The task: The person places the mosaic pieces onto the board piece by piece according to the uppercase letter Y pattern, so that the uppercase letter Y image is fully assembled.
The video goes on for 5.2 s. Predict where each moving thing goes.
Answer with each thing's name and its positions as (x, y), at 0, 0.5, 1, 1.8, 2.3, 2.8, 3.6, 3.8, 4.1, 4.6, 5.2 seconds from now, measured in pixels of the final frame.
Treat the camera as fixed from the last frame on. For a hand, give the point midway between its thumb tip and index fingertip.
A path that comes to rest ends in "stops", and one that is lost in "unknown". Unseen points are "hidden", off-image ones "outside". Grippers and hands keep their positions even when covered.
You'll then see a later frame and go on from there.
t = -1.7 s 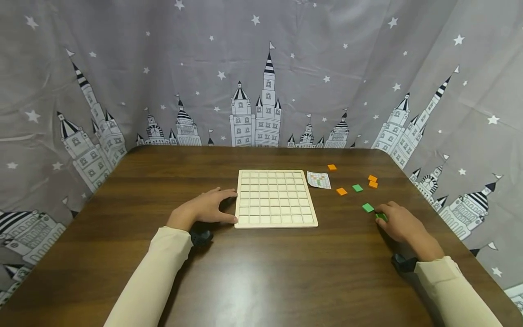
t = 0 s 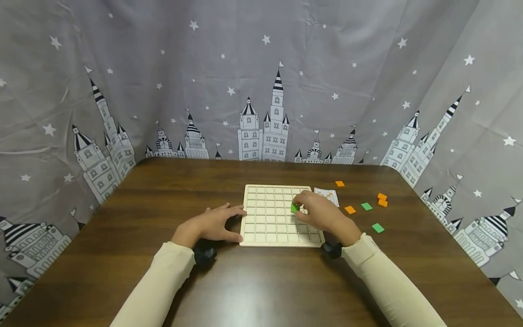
lime green square tile: (294, 208) (280, 228) stops
green square tile: (378, 228) (378, 228) (378, 228) (378, 228) (378, 228) (375, 231) (377, 231) (376, 231) (369, 230) (295, 213) (280, 217)
right hand: (285, 210) (274, 229) (275, 230) (271, 230) (280, 222) (354, 233) (368, 231) (367, 232) (357, 231) (287, 215) (271, 219)

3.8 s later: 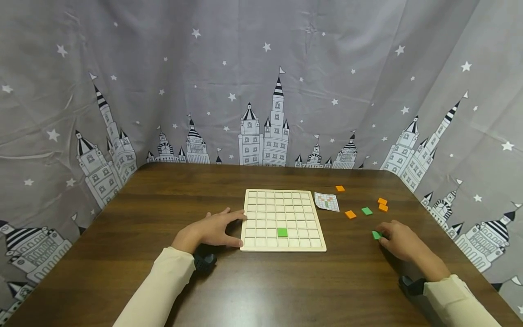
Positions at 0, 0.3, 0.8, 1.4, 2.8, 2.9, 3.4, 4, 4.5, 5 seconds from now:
green square tile: (377, 235) (369, 234) (296, 217) (281, 221) stops
green square tile: (367, 211) (367, 211) (367, 211) (367, 211) (367, 208) (367, 208) (366, 212) (347, 198) (291, 202) (280, 214)
right hand: (367, 237) (358, 235) (288, 219) (272, 223) (345, 203) (352, 208) (357, 214) (338, 199) (283, 203) (270, 215)

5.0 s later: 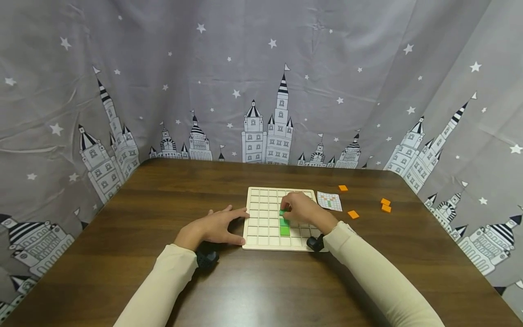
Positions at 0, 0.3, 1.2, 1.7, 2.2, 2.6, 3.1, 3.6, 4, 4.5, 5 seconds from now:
orange square tile: (353, 214) (353, 214) (353, 214) (352, 214) (350, 213) (351, 213) (348, 215) (309, 198) (277, 193) (263, 198) (264, 199)
right hand: (272, 214) (273, 215) (273, 213) (320, 202) (338, 213) (337, 214) (335, 215) (295, 201) (264, 197) (250, 202) (251, 202)

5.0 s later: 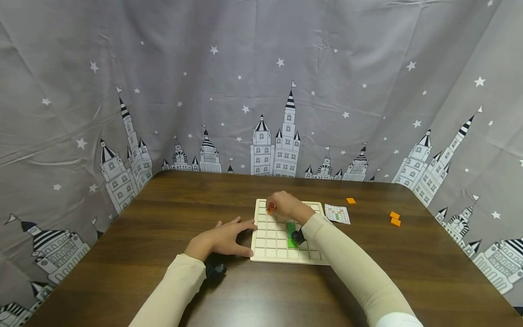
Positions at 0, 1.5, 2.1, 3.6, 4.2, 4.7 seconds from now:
orange square tile: (351, 201) hidden (350, 200) (327, 197) (287, 212) (285, 213)
right hand: (259, 212) (317, 196) (342, 201) (317, 200) (275, 215) (272, 217)

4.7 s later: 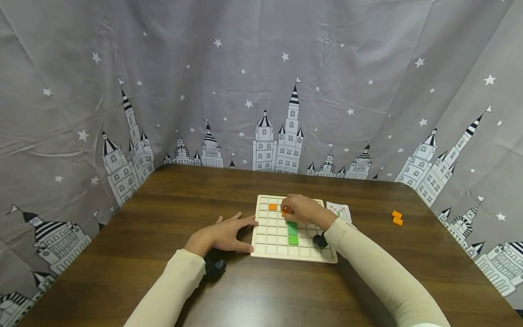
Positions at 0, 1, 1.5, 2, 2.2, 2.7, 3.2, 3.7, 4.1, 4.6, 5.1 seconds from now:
orange square tile: (397, 222) (397, 222) (397, 222) (397, 222) (397, 222) (397, 222) (398, 222) (398, 223) (397, 223) (367, 212) (307, 205)
right hand: (273, 214) (270, 215) (270, 214) (270, 211) (284, 206) (343, 210) (383, 222) (385, 226) (384, 226) (353, 213) (294, 208)

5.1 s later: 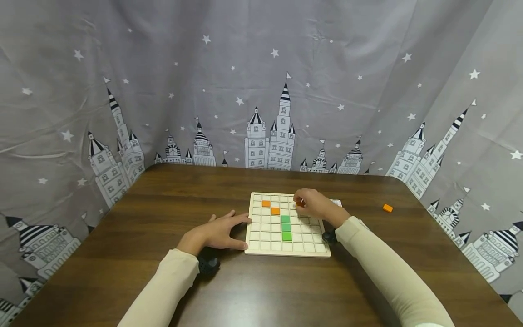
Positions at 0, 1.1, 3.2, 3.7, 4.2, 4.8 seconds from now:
orange square tile: (300, 202) (294, 211) stops
orange square tile: (388, 208) (388, 208) (376, 212) (329, 201) (302, 200) (301, 204)
right hand: (287, 205) (282, 214) (364, 212) (317, 202) (291, 204) (289, 206)

